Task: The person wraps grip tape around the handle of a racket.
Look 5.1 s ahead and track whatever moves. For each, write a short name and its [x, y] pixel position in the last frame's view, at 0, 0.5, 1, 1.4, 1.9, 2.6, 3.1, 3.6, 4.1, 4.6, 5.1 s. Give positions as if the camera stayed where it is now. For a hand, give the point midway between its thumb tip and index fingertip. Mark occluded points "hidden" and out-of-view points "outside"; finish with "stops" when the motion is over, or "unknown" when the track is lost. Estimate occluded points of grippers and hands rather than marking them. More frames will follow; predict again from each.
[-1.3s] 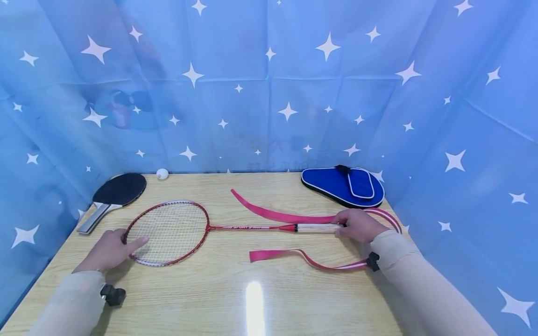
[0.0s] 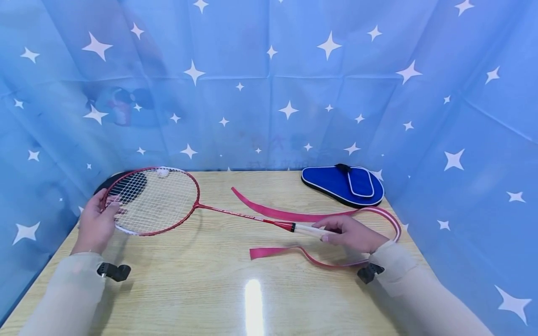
red badminton racket: [206, 207] [201, 202] [195, 192] [193, 192] [183, 188] [169, 185] [158, 188] [157, 184] [158, 184] stops
pink grip tape: [319, 218] [319, 218] [319, 218] [319, 218] [319, 218] [319, 218] [319, 218] [319, 218] [325, 215] [331, 215] [331, 213]
left hand: [114, 194] [113, 199] [130, 201] [132, 200] [121, 194] [193, 196] [209, 202] [212, 205] [215, 207] stops
right hand: [324, 234] [318, 234] [307, 232] [303, 237] [292, 240] [280, 238] [270, 239] [269, 240] [280, 248] [285, 222] [270, 209]

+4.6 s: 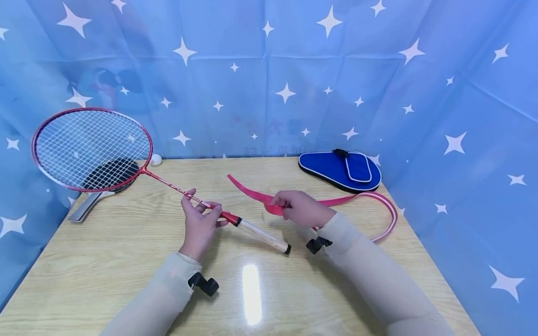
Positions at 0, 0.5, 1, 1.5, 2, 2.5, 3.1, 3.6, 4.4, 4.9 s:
pink grip tape: [331, 203] [333, 202] [328, 202] [322, 202] stops
right hand: [283, 210] [268, 198] [255, 196] [243, 205] [240, 212] [241, 213] [238, 215] [238, 211] [239, 208] [244, 203]

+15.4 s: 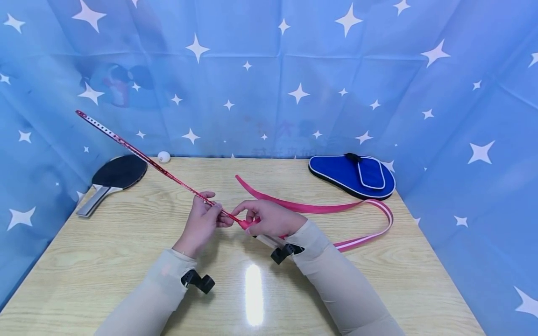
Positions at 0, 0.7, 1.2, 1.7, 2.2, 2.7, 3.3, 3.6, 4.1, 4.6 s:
right hand: [244, 225] [245, 224] [244, 224] [241, 225] [243, 223] [247, 223] [253, 217] [256, 215] [265, 215] [266, 214]

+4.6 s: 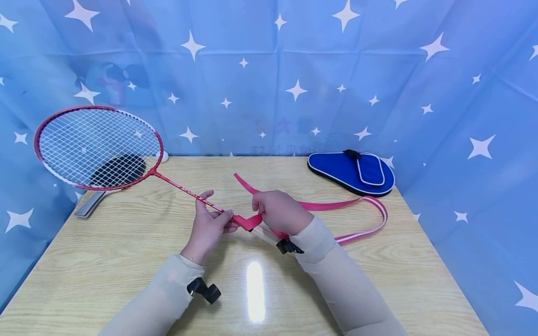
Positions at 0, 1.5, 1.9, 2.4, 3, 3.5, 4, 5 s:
right hand: [265, 213] [251, 212] [248, 217] stops

